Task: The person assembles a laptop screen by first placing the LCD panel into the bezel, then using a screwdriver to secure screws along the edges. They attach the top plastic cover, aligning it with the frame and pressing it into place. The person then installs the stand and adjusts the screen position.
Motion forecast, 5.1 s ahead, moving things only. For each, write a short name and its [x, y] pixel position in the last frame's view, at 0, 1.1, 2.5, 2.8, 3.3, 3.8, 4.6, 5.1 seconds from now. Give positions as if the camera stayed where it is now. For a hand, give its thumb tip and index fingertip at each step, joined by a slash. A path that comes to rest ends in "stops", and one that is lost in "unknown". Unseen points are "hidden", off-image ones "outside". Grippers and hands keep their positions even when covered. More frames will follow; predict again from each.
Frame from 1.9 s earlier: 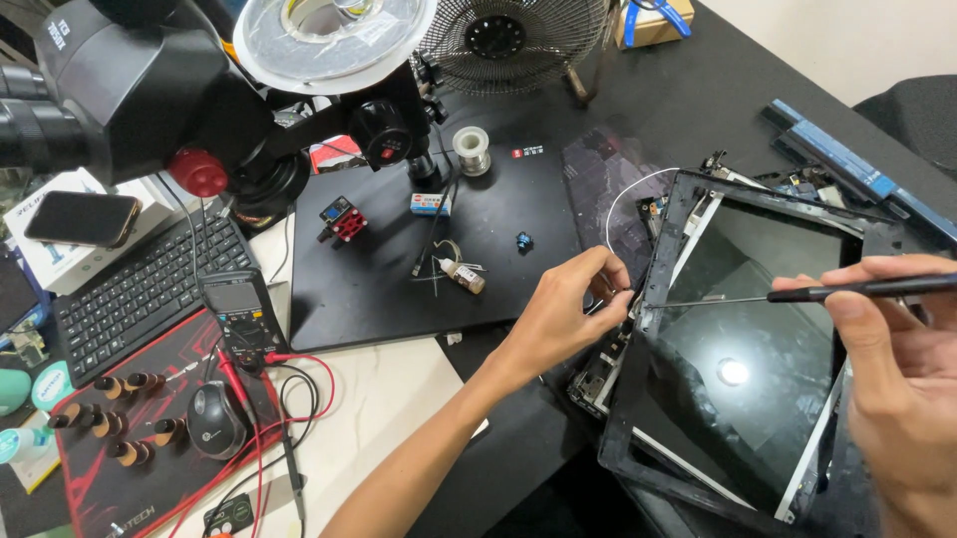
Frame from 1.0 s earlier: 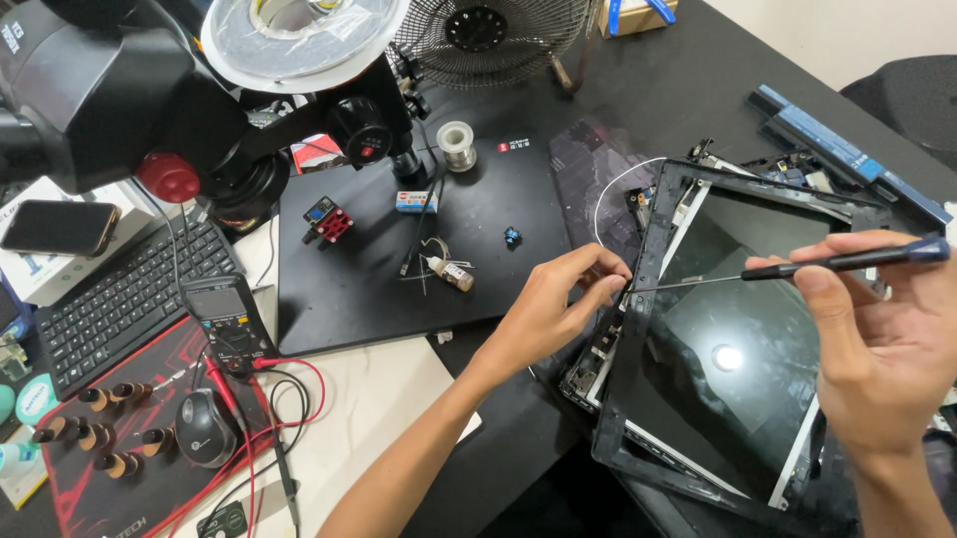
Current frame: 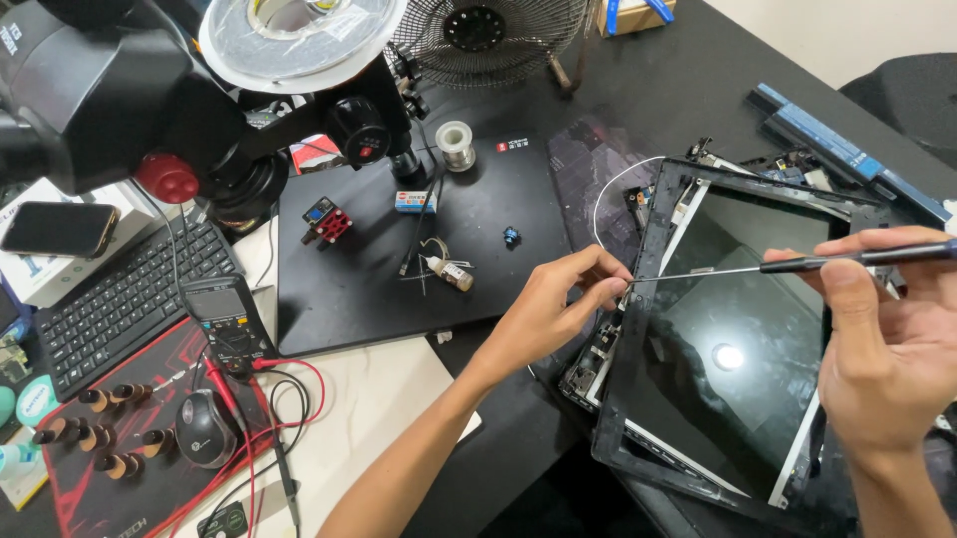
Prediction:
blue-capped black screwdriver: [800, 265] outside [781, 77] [771, 86] [769, 88] [778, 70] [777, 72] [787, 104]
left hand: [622, 286]/[623, 281] [646, 282]/[653, 265] [687, 305]/[688, 244] [685, 303]/[687, 243] [686, 306]/[690, 246] [689, 303]/[692, 243] [689, 306]/[692, 245] [686, 299]/[686, 233]
right hand: [844, 260]/[859, 248] outside [801, 69]/[870, 16] [781, 75]/[834, 42] [792, 41]/[807, 42] [791, 33]/[843, 23] [803, 34]/[818, 15] [824, 70]/[823, 81]

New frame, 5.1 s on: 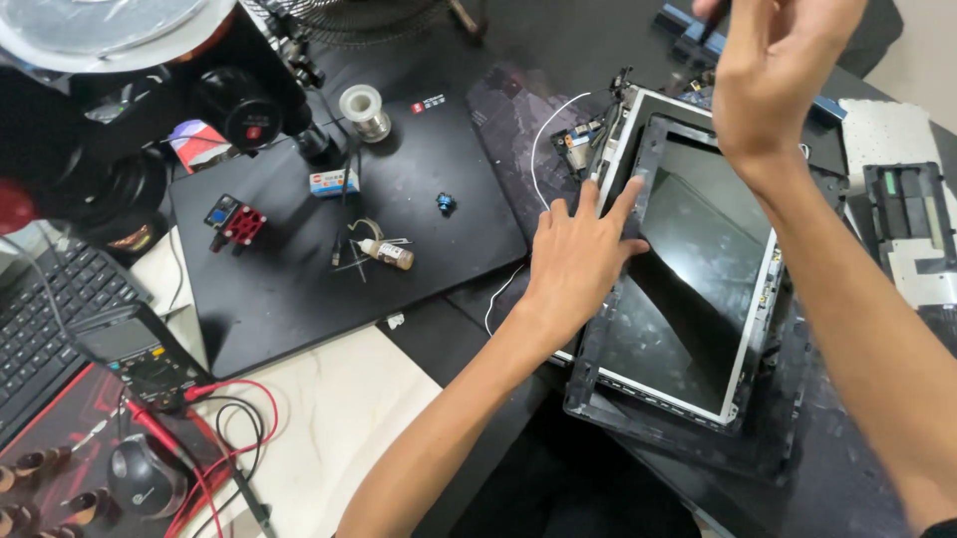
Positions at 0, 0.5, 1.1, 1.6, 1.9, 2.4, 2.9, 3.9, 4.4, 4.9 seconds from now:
blue-capped black screwdriver: [712, 24] [499, 159] [490, 199] [522, 187] [517, 194] [502, 191] [492, 189] [487, 193] [509, 188] [500, 136]
small blue magnet with screws: [446, 203] [427, 191] [439, 218] [463, 216] [460, 215] [451, 214] [449, 214] hidden hidden hidden
left hand: [635, 248]/[626, 180] [431, 209]/[419, 187] [444, 224]/[437, 200] [458, 225]/[455, 201] [461, 230]/[457, 204] [451, 219]/[445, 201] [452, 222]/[444, 201] [434, 226]/[422, 193] [445, 207]/[434, 196] [445, 210]/[442, 202]
right hand: outside [504, 173]/[485, 145] [454, 212]/[462, 191] [483, 203]/[482, 202] [475, 214]/[480, 205] [463, 207]/[469, 202] [461, 200]/[476, 194] [456, 206]/[467, 198] [459, 192]/[465, 205] [477, 151]/[458, 107]

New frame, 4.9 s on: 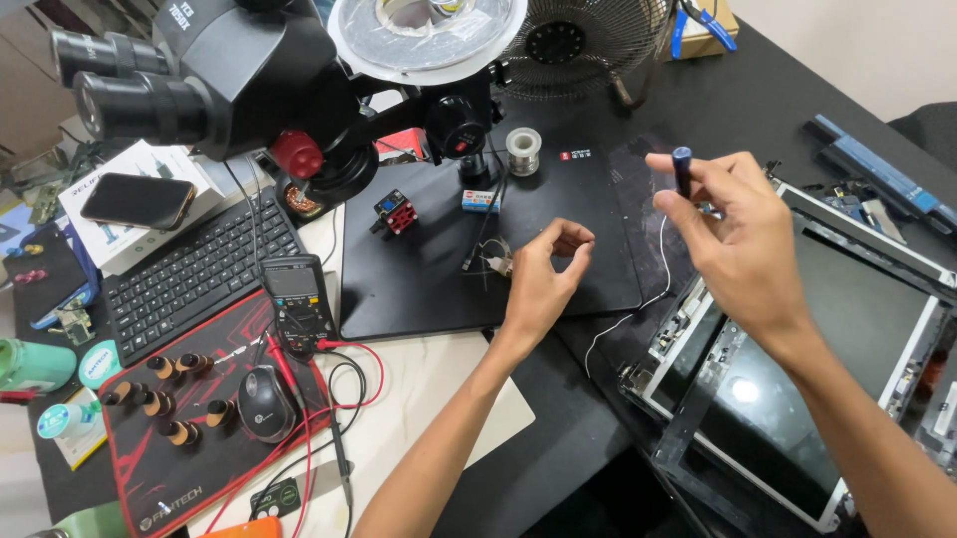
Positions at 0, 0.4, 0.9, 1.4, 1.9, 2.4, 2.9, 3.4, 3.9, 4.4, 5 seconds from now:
blue-capped black screwdriver: [685, 191] [694, 197] [696, 195] [692, 206] [775, 270] [759, 356] [735, 362] [730, 362] [715, 377] [712, 379] [908, 377]
left hand: [588, 245]/[586, 238] [593, 243]/[588, 238] [589, 244]/[589, 238] [597, 254]/[594, 245] [624, 250]/[613, 240] [645, 315]/[644, 309] [640, 324]/[650, 316] [635, 331]/[646, 328] [633, 333]/[644, 330] [632, 333]/[643, 331] [639, 329]/[647, 327]
right hand: [660, 199]/[652, 161] [704, 185]/[719, 162] [716, 182]/[727, 165] [705, 192]/[737, 171] [783, 255]/[884, 226] [735, 364]/[809, 335] [701, 384]/[773, 356] [709, 387]/[763, 358] [691, 382]/[740, 356] [693, 383]/[739, 359] [832, 348]/[922, 323]

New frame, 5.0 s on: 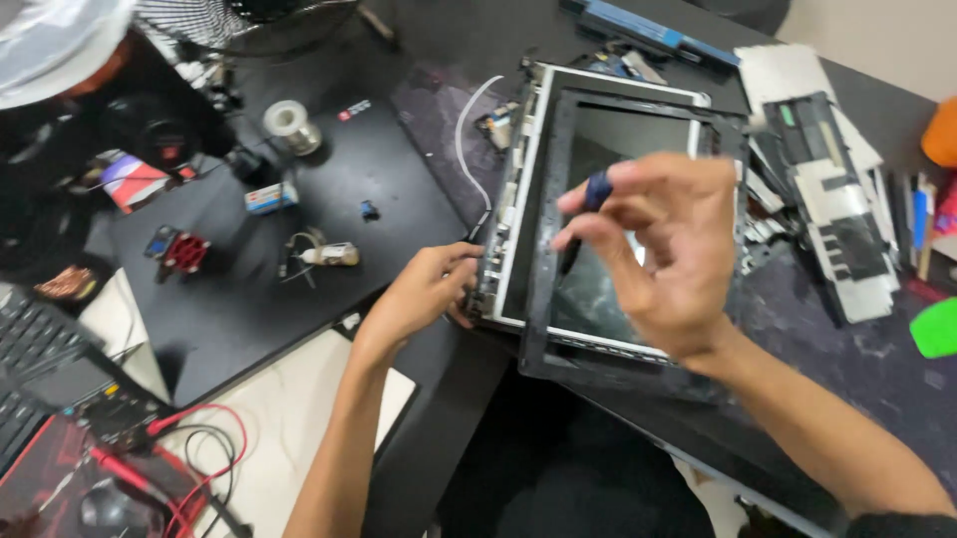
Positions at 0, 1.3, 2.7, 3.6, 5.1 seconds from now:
blue-capped black screwdriver: [576, 244] [863, 311] [863, 311] [863, 311] hidden
black Acer screen bezel: [636, 247] [636, 247] [636, 247] [649, 245] [609, 168]
left hand: [478, 263]/[490, 257] [893, 253]/[905, 232] [926, 206]/[910, 186] [656, 151]/[654, 132] [492, 212]/[538, 186]
right hand: [583, 223]/[634, 170] [914, 241]/[934, 230] [950, 260]/outside [748, 277]/[735, 258] [691, 180]/[694, 177]

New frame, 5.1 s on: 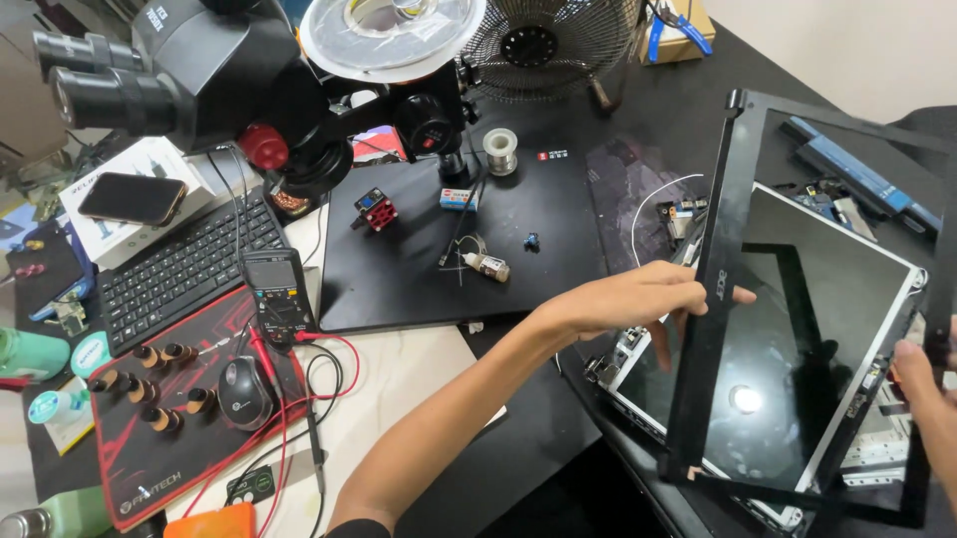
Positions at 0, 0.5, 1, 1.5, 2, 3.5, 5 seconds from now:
black Acer screen bezel: [825, 306] [832, 316] [818, 326] [801, 341] [805, 347] [786, 335] [815, 348]
laptop lid with LCD panel: [766, 347] [766, 347] [766, 347] [766, 347] [766, 347] [766, 347] [811, 347]
left hand: [701, 301]/[751, 295] [713, 289]/[713, 253] [699, 287]/[707, 257] [708, 297]/[710, 269] [700, 305]/[703, 275] [663, 294]/[666, 265] [708, 301]/[716, 327]
right hand: [899, 352]/[900, 350] [925, 360]/[879, 369] [912, 362]/[902, 384] [898, 374]/[912, 413] [889, 385]/[945, 375] [865, 379]/[919, 374] [867, 308]/[880, 259]

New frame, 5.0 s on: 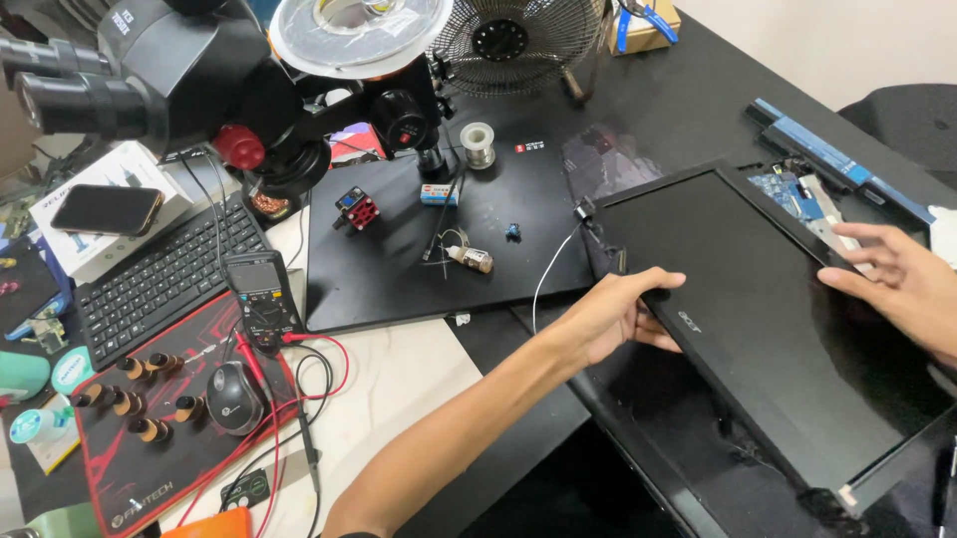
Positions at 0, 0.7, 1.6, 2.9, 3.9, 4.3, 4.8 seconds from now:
black Acer screen bezel: [778, 317] [726, 295] [724, 287] [759, 276] [754, 265] stops
laptop lid with LCD panel: [778, 317] [724, 291] [721, 284] [759, 270] [750, 260] stops
left hand: [676, 279]/[686, 305] [655, 307]/[670, 315] [724, 500]/[755, 420] [602, 308]/[604, 275] [596, 286]/[610, 259] stops
right hand: [831, 277]/[840, 229] [734, 338]/[735, 266] [746, 381]/[735, 326] [798, 343]/[776, 310] [806, 320]/[786, 304] [686, 310]/[693, 289] [659, 311]/[710, 217]

